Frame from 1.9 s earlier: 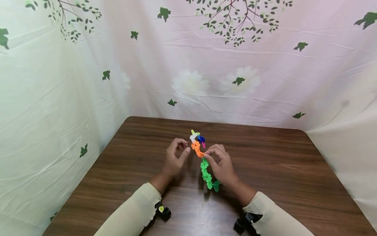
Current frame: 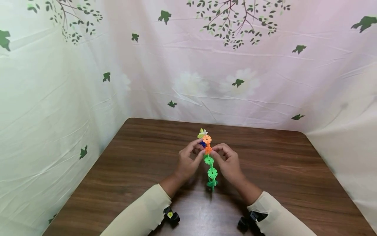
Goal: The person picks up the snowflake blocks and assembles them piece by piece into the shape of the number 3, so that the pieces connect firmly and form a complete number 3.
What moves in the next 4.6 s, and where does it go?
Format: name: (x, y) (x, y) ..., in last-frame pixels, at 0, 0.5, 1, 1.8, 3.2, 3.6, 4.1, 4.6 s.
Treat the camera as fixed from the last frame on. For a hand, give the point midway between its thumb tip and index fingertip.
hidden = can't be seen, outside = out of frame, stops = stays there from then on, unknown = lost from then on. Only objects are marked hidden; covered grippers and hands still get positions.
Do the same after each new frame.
multicolored snowflake block number 3: (209, 155) (211, 155) (213, 158) (218, 156) (218, 154) (217, 154) (217, 156) (217, 157)
left hand: (207, 146) (210, 146) (214, 149) (214, 159) (210, 154) (210, 154) (211, 156) (211, 157)
right hand: (214, 152) (216, 147) (219, 147) (228, 143) (223, 152) (224, 154) (224, 155) (224, 157)

